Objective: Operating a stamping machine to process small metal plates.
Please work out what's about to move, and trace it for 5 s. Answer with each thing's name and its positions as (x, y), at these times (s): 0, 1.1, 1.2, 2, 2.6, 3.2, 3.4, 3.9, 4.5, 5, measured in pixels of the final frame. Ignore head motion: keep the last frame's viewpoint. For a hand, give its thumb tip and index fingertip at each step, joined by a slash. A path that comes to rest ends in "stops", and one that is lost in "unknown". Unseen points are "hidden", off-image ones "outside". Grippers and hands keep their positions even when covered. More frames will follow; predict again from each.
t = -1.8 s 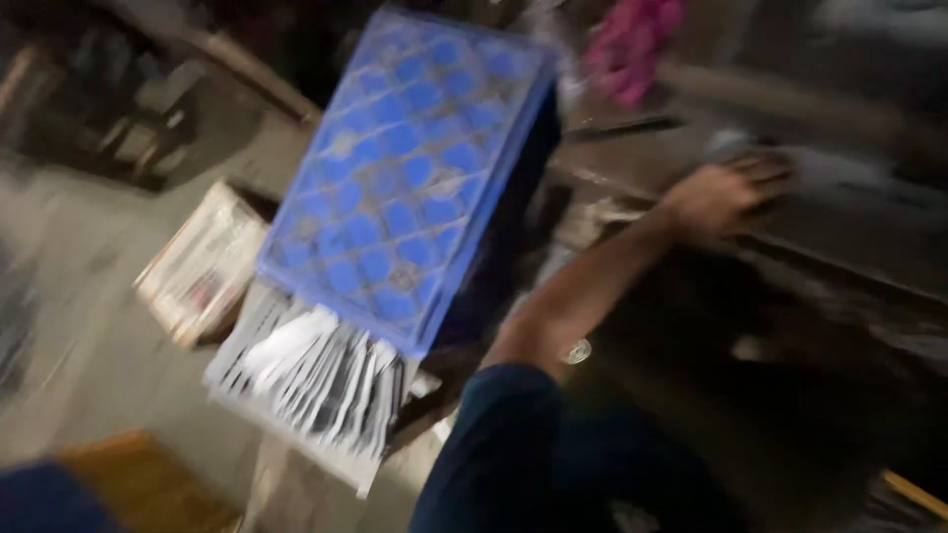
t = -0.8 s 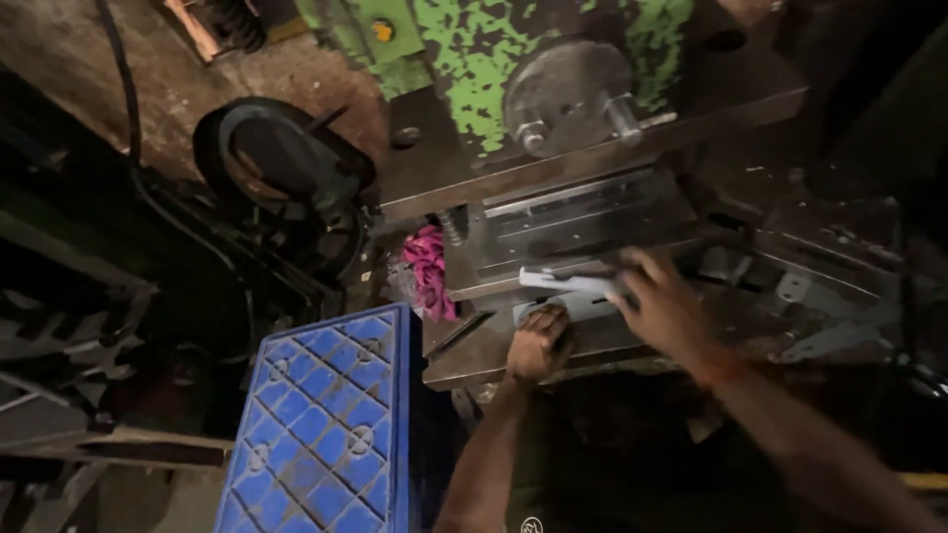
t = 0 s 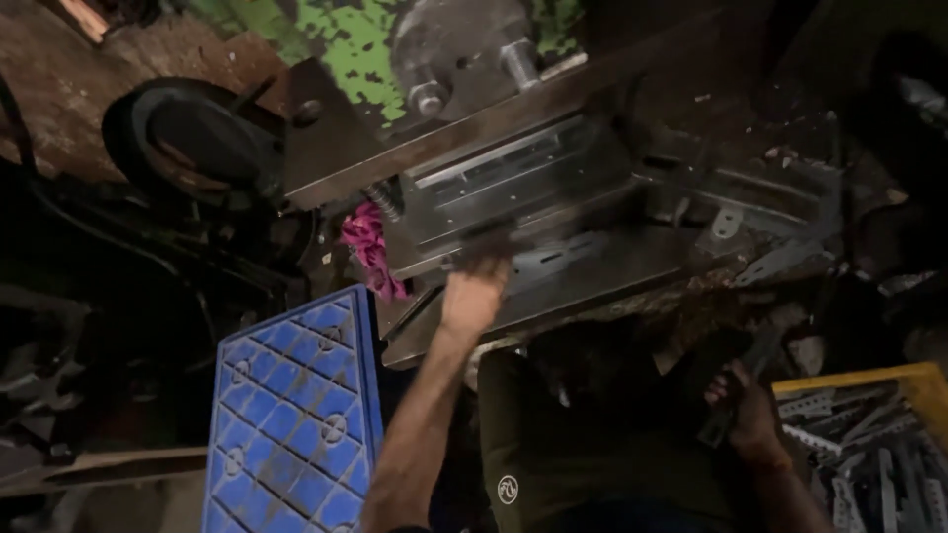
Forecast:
slotted metal plate: (741, 385) (775, 335) (787, 298) (501, 230) (736, 361) (743, 339) (734, 274) (500, 219) (742, 293) (702, 360)
slotted metal plate: (511, 249) (497, 199) (497, 199) hidden hidden hidden hidden hidden hidden hidden
slotted metal plate: (545, 262) (542, 262) (548, 262) (506, 262) (493, 167) (483, 191) (483, 191) (483, 191) hidden hidden
slotted metal plate: hidden hidden hidden hidden (533, 260) (538, 256) (538, 253) (513, 258) (481, 148) (496, 182)
left hand: (496, 279)/(501, 259) (509, 274)/(511, 267) (508, 273)/(509, 273) (504, 298)/(506, 291) (499, 197)/(496, 183) (500, 272)/(499, 276) (501, 276)/(499, 281) (512, 282)/(513, 281) (472, 185)/(476, 166) (515, 259)/(507, 252)
right hand: (729, 359)/(726, 373) (720, 351)/(728, 334) (742, 315)/(736, 318) (523, 220)/(518, 208) (742, 345)/(729, 336) (724, 336)/(721, 333) (703, 269)/(727, 269) (525, 215)/(517, 198) (730, 307)/(717, 290) (698, 354)/(677, 350)

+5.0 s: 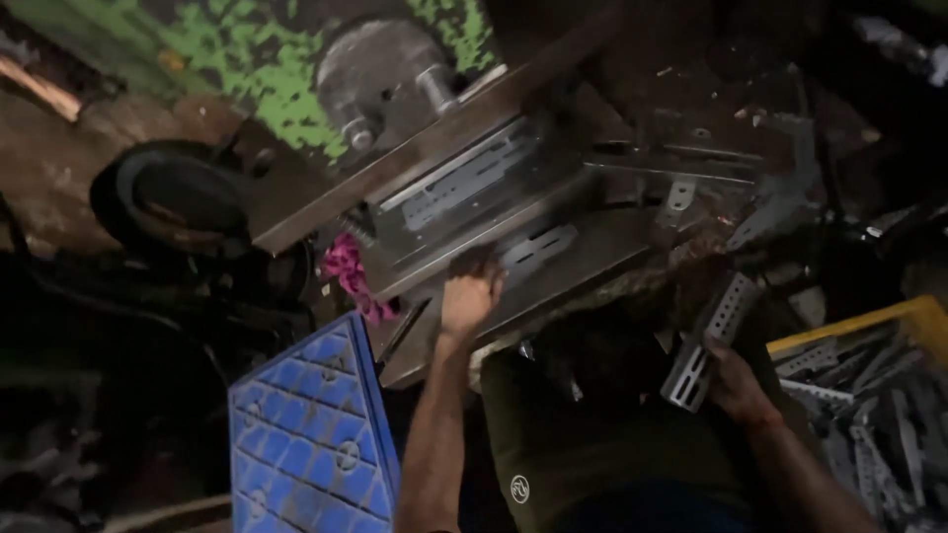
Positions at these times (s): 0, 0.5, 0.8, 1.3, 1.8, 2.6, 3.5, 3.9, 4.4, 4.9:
slotted metal plate: (711, 341) (737, 272) (581, 255) (469, 248) (712, 304) (620, 295) (478, 247) (832, 322) outside (927, 491)
slotted metal plate: (465, 181) (465, 181) (465, 181) (465, 216) hidden hidden hidden hidden hidden hidden
slotted metal plate: (518, 259) (515, 267) (491, 274) (488, 277) (452, 183) (468, 208) (463, 229) hidden hidden hidden
slotted metal plate: hidden hidden hidden hidden (497, 268) (497, 268) (542, 257) (558, 253) (562, 278) (544, 282)
left hand: (501, 273)/(492, 266) (480, 282)/(487, 277) (491, 295)/(492, 300) (476, 307)/(477, 305) (444, 217)/(448, 206) (500, 282)/(486, 274) (496, 291)/(488, 278) (524, 278)/(513, 274) (537, 297)/(525, 295) (526, 300)/(512, 304)
right hand: (702, 338)/(682, 336) (687, 310)/(707, 302) (587, 261)/(597, 232) (493, 250)/(482, 229) (710, 337)/(725, 305) (646, 322)/(654, 296) (510, 260)/(499, 235) (812, 377)/(839, 354) outside (891, 511)/(919, 507)

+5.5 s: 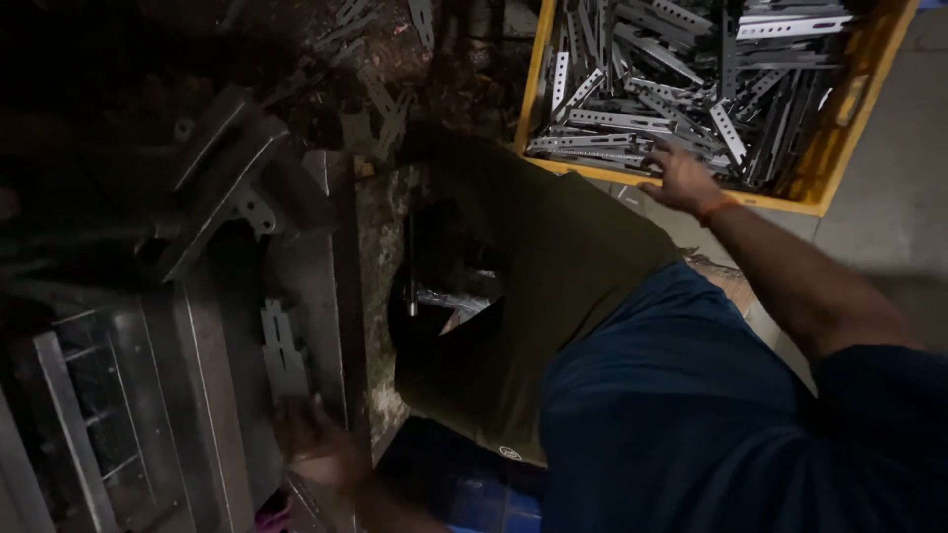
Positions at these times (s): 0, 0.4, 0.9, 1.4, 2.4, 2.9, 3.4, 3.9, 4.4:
slotted metal plate: (286, 367) (277, 383) outside (25, 432) (104, 461) (467, 190) (462, 185) (252, 279) (138, 450)
slotted metal plate: hidden hidden (196, 429) (196, 429) (207, 447) outside outside outside outside
slotted metal plate: hidden hidden hidden hidden hidden (199, 439) (199, 439) (235, 369) (223, 421)
left hand: (306, 400)/(286, 404) (285, 448)/(288, 456) (60, 470)/(30, 454) (245, 418)/(204, 423) (258, 449)/(253, 442) (68, 447)/(51, 432) (238, 434)/(210, 437) (266, 419)/(269, 413) (280, 436)/(282, 440)
right hand: (637, 189)/(649, 155) (513, 194)/(504, 161) (440, 281)/(428, 259) (446, 278)/(438, 258) (119, 486)/(48, 478) (441, 213)/(444, 219) (430, 189)/(435, 203) (250, 313)/(227, 292) (80, 467)/(45, 472)

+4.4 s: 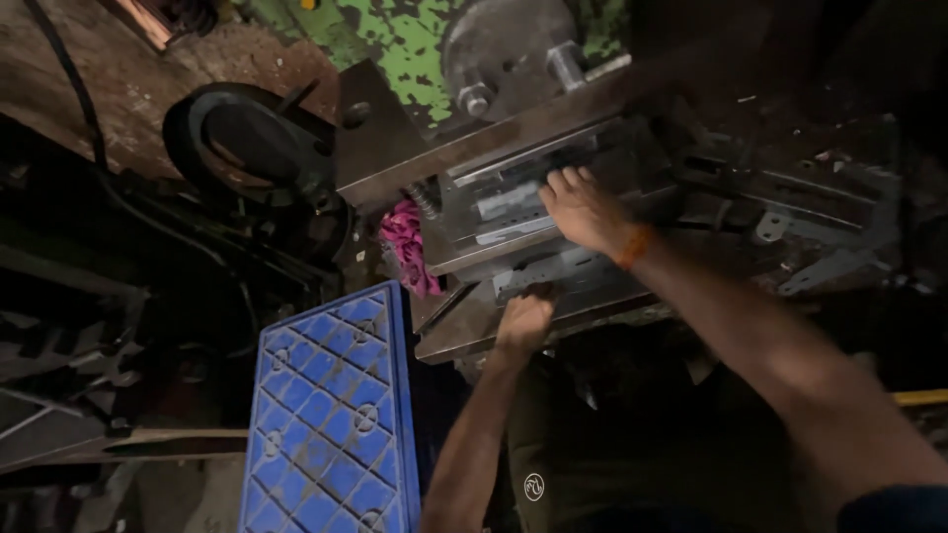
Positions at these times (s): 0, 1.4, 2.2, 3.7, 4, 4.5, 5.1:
slotted metal plate: (533, 228) (800, 313) (524, 241) (706, 298) (565, 260) (589, 296) outside
slotted metal plate: (551, 271) (539, 198) (533, 209) hidden hidden hidden hidden
slotted metal plate: hidden (574, 268) (544, 277) (534, 204) (534, 204) hidden hidden
slotted metal plate: hidden hidden hidden (562, 279) (562, 279) (581, 285) (598, 290)
left hand: (546, 313)/(544, 316) (519, 281)/(527, 263) (529, 306)/(529, 306) (547, 292)/(539, 281) (548, 296)/(541, 289) (543, 308)/(534, 295) (563, 302)/(548, 305)
right hand: (557, 208)/(548, 191) (760, 328)/(768, 326) (559, 240)/(555, 227) (694, 299)/(715, 276) (599, 268)/(602, 240) (628, 314)/(629, 296) outside

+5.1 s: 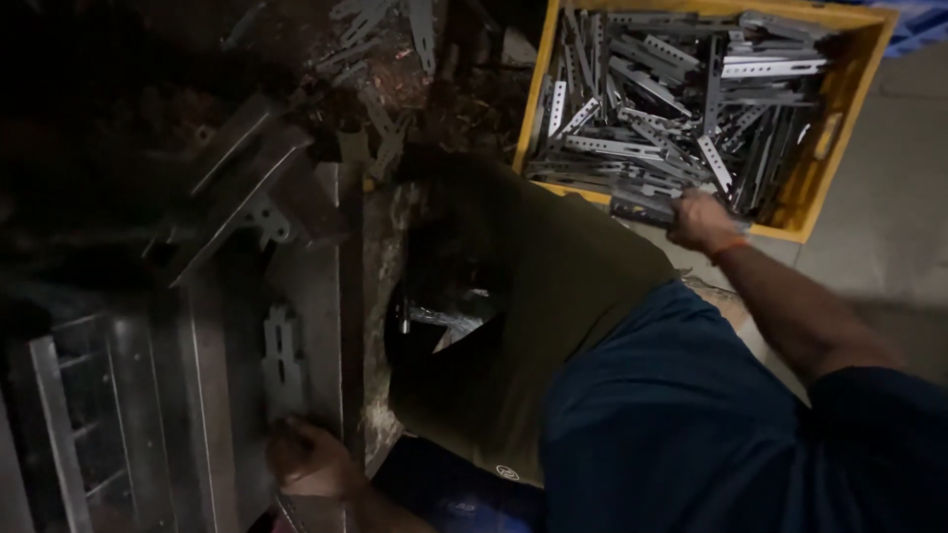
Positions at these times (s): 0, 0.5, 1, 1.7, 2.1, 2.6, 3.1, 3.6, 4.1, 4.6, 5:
slotted metal plate: (670, 210) (652, 57) (668, 60) hidden hidden hidden hidden hidden hidden hidden hidden
slotted metal plate: (284, 378) (281, 387) (267, 393) outside outside outside outside outside (318, 261) (442, 248) (417, 225)
slotted metal plate: hidden hidden hidden outside outside outside (199, 485) (202, 484) outside (39, 490) (39, 490)
left hand: (286, 416)/(287, 426) (280, 428)/(272, 434) (281, 446)/(274, 463) outside outside (254, 485)/(204, 490) (244, 480)/(248, 479) (269, 470)/(275, 470) outside (182, 511)/(145, 510) (219, 502)/(202, 475)
right hand: (667, 229)/(670, 205) (655, 116)/(667, 72) (583, 203)/(591, 156) (426, 322)/(405, 295) (432, 324)/(411, 297) (436, 327)/(415, 306) (382, 329)/(358, 304) outside (344, 300)/(334, 281) (421, 246)/(428, 257) (405, 269)/(395, 253)

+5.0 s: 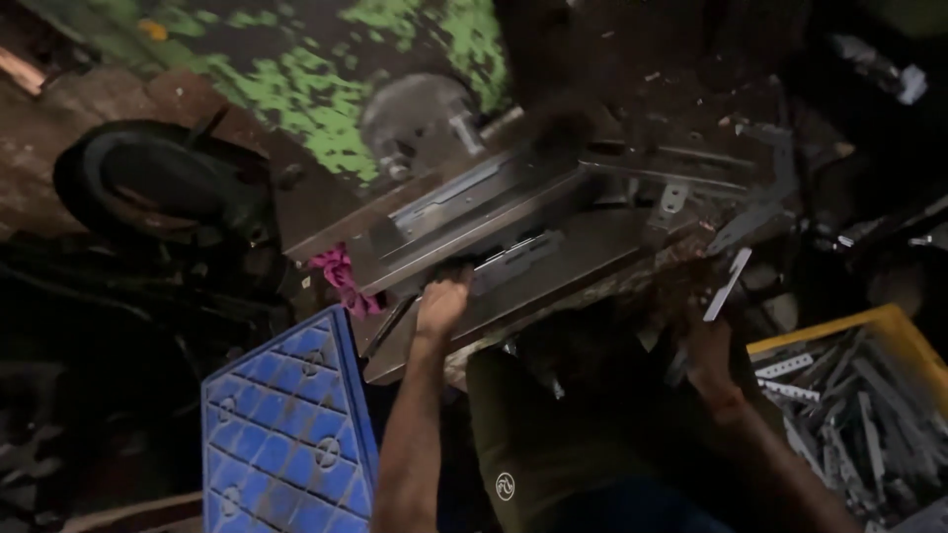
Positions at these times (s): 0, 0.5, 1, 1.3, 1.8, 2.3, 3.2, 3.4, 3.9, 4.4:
slotted metal plate: (714, 308) (501, 274) (513, 267) (686, 309) (672, 331) (679, 269) (551, 271) (686, 296) (664, 344) (658, 289)
slotted metal plate: (501, 264) (487, 270) (469, 278) (449, 191) (456, 205) (456, 205) hidden hidden hidden hidden
slotted metal plate: hidden hidden hidden (497, 273) (497, 273) (506, 274) (467, 285) (444, 198) (448, 208) (448, 208)
left hand: (463, 293)/(471, 274) (481, 309)/(481, 306) (462, 309)/(465, 291) (442, 224)/(445, 209) (488, 285)/(480, 269) (465, 302)/(470, 278) (452, 311)/(454, 299) (434, 233)/(435, 215) (481, 277)/(479, 263) (486, 300)/(477, 287)
right hand: (677, 319)/(679, 306) (528, 257)/(513, 240) (539, 267)/(536, 251) (683, 314)/(677, 306) (664, 331)/(655, 316) (652, 298)/(662, 295) (554, 292)/(550, 261) (674, 317)/(665, 291) (657, 339)/(641, 338) (634, 305)/(664, 289)

